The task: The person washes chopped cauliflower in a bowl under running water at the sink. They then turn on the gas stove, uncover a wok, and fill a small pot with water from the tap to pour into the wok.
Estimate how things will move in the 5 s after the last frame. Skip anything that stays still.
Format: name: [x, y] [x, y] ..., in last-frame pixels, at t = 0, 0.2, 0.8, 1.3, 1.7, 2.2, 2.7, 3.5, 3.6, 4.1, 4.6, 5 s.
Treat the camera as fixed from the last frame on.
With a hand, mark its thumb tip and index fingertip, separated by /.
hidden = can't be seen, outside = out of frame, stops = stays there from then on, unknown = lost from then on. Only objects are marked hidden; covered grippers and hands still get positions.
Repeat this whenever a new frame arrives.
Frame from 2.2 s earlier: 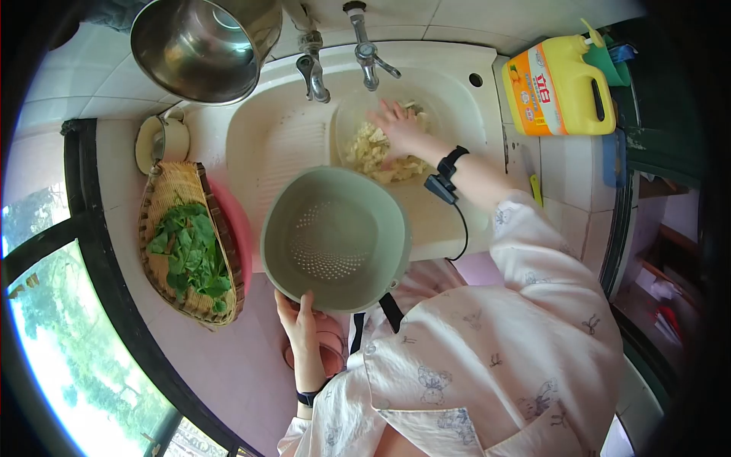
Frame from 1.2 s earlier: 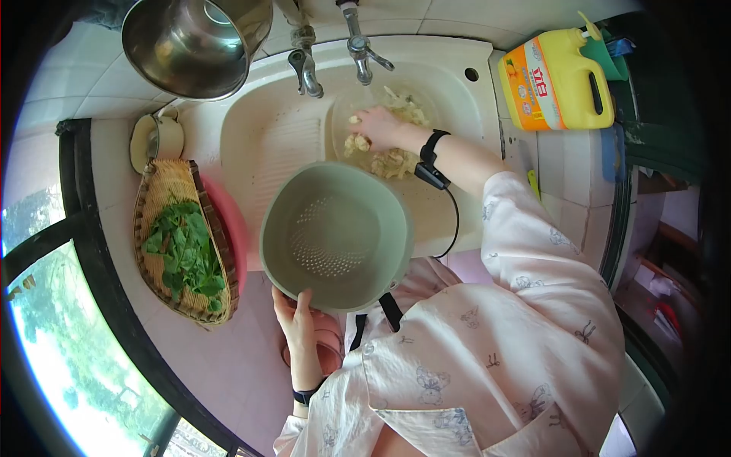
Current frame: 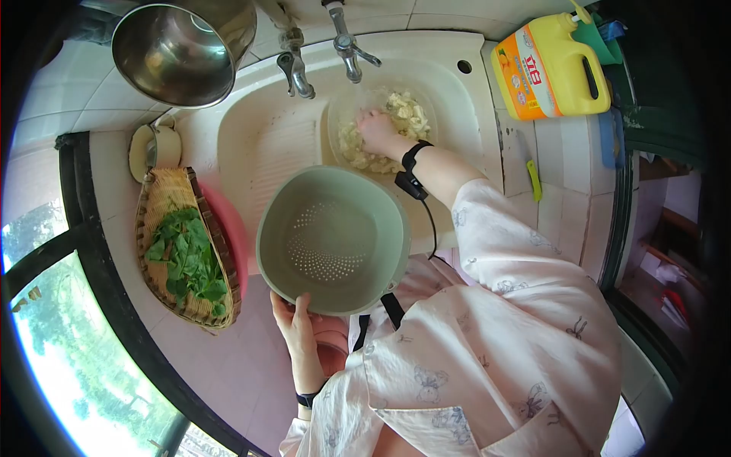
chopped cauliflower: [388, 128] [380, 139] [379, 137] [371, 138] [374, 133] [375, 132] [371, 131] [379, 130] [386, 122] [385, 135] [383, 131] [381, 141]
right hand: [369, 144]/[359, 114] [381, 139]/[364, 105] [377, 118]/[383, 97] [374, 135]/[385, 101] [393, 159]/[395, 108] [398, 140]/[404, 90] [395, 148]/[394, 120] [398, 153]/[383, 123] [378, 161]/[359, 127] [393, 150]/[371, 117] [378, 142]/[375, 120] [378, 89]/[374, 76]

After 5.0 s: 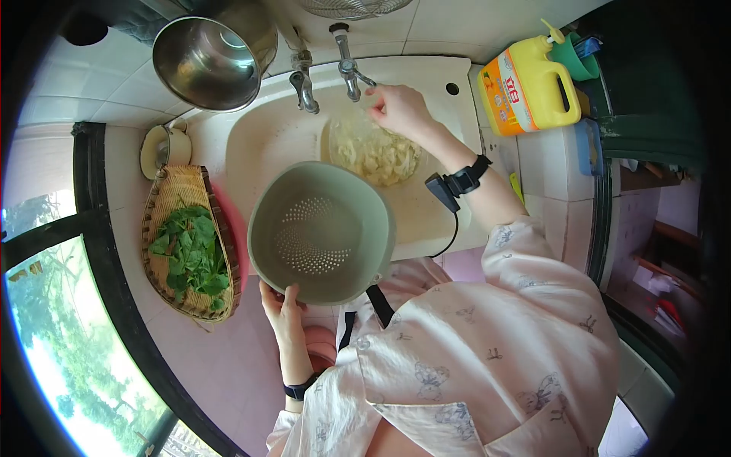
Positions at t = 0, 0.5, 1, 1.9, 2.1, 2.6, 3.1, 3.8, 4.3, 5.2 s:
chopped cauliflower: [375, 152] [375, 152] [365, 141] [372, 149] [371, 149] [377, 148] [385, 138] [393, 136] [372, 150] [375, 151]
chrome faucet lever: [365, 79] [350, 77] stops
right hand: [374, 107]/[371, 96] [362, 137]/[365, 109] [371, 159]/[377, 129] [375, 151]/[372, 120] [370, 155]/[360, 116] [367, 151]/[355, 127] [370, 174]/[350, 146] [354, 163]/[347, 152] [382, 161]/[361, 115] [354, 161]/[354, 125]

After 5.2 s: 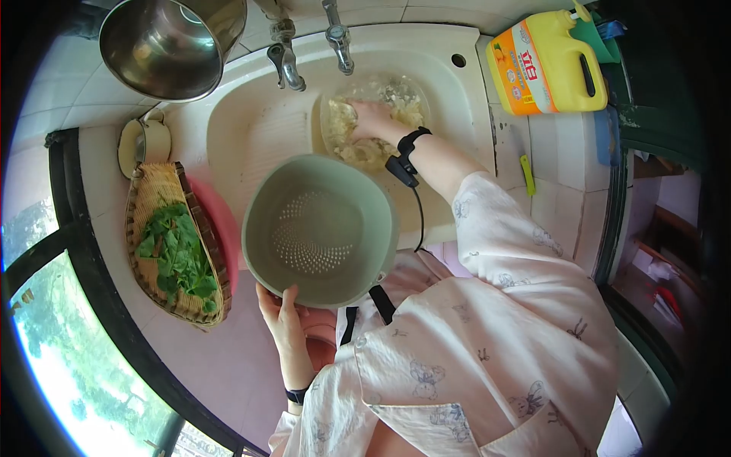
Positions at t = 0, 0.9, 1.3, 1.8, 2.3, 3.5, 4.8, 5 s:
right hand: [349, 140]/[348, 101] [373, 119]/[368, 101] [376, 133]/[364, 90] [393, 144]/[390, 91] [376, 119]/[392, 89] [396, 140]/[366, 130] [364, 140]/[362, 101] [350, 156]/[343, 100]

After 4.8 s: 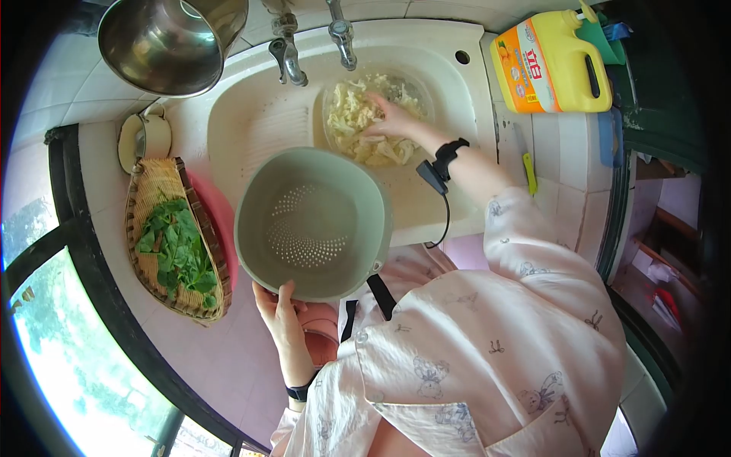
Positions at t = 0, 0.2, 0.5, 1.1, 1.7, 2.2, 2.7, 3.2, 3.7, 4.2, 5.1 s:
green plastic colander: [315, 222] [315, 222] [314, 225] [310, 201] [271, 136] [270, 132] [270, 132] hidden hidden hidden hidden
right hand: [366, 135]/[364, 96] [351, 151]/[345, 95] [356, 140]/[346, 99] [384, 127]/[382, 123] [452, 151]/[450, 144] [436, 215]/[430, 173] [470, 373]/[472, 372] [485, 398]/[484, 397] [565, 370]/[566, 368] [622, 318]/[624, 314] [696, 188]/[696, 185]

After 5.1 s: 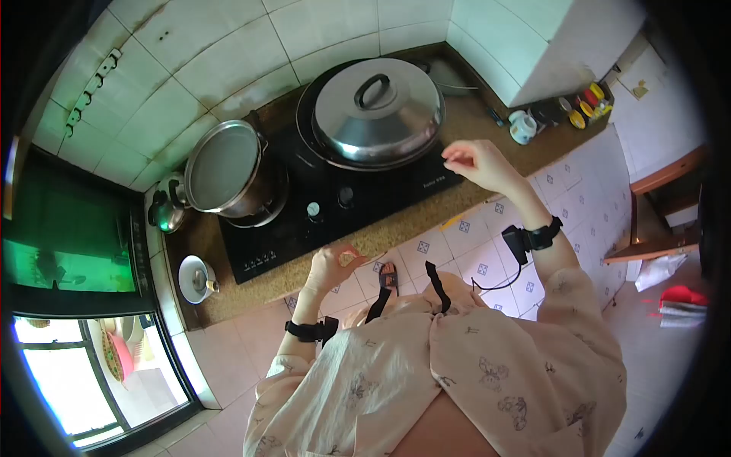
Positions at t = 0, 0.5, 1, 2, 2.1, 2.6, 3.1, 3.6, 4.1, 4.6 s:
left hand: [357, 250]/[354, 255] [351, 268]/[354, 271] [315, 213]/[303, 211] [313, 219]/[304, 213] [313, 219]/[307, 215] [315, 219]/[311, 218] [315, 219]/[310, 217] [314, 219]/[310, 218] [314, 219]/[309, 217] [317, 273]/[314, 265]
right hand: [451, 162]/[450, 154] [377, 92]/[361, 79] [453, 116]/[447, 103] [484, 240]/[482, 236] [487, 240]/[485, 236] [483, 240]/[481, 237] [480, 242]/[479, 238] [480, 246]/[478, 242] [478, 247]/[476, 243] [453, 202]/[450, 200]

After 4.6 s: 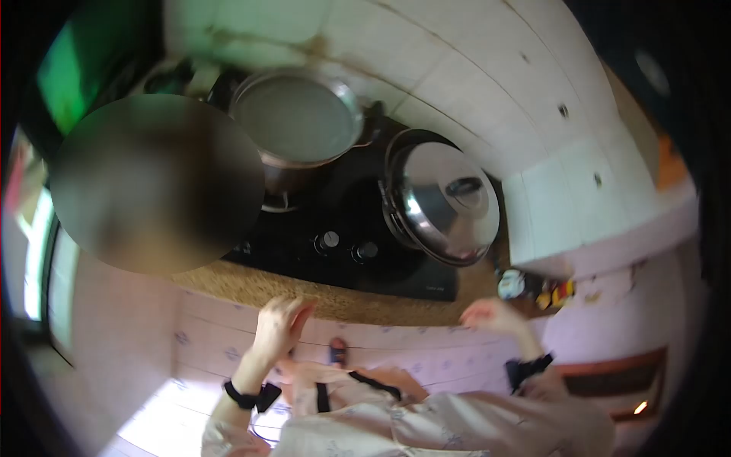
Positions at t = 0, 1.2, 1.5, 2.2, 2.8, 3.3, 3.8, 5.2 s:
steel wok lid with black handle: [450, 201] [548, 313] [487, 400] outside outside outside hidden hidden
left hand: [306, 311]/[310, 301] [381, 336]/[400, 331] [413, 359]/[423, 367] [462, 431]/[467, 427] [475, 434]/[478, 431] [466, 431]/[469, 430] [424, 394]/[425, 390] [376, 245]/[362, 233]
right hand: [470, 320]/[466, 317] [550, 319]/[550, 312] [497, 418]/[495, 413] outside outside outside [482, 442]/[477, 448] [508, 311]/[509, 309]

